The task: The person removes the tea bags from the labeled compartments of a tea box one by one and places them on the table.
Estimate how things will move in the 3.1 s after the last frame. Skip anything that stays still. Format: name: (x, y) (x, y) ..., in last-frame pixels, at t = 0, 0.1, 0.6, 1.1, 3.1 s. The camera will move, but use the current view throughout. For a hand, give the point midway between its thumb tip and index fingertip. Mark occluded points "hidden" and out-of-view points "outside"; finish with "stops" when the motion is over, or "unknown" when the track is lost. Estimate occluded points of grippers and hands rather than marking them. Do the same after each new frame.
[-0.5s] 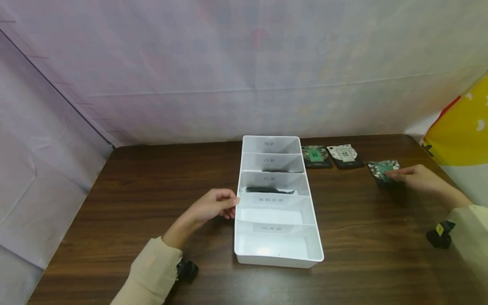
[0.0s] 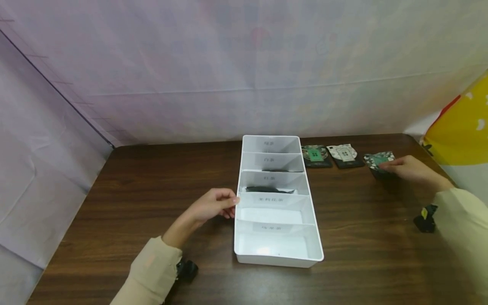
green floral tea bag: (380, 164) (380, 163) (378, 158) (375, 155) (378, 161)

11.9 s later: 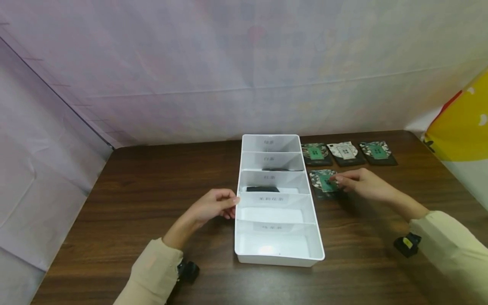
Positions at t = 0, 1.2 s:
right hand: (338, 178) (329, 150)

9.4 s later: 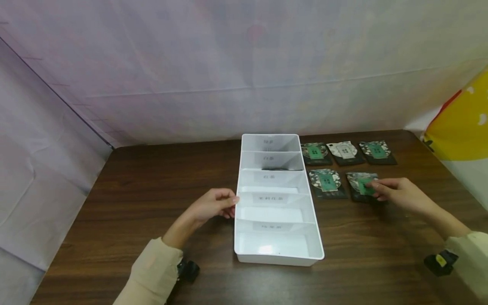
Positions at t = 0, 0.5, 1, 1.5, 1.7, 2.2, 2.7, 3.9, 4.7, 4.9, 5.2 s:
right hand: (375, 183) (372, 178) (372, 176) (366, 168) (361, 162) (339, 153) (319, 155) (305, 169) stops

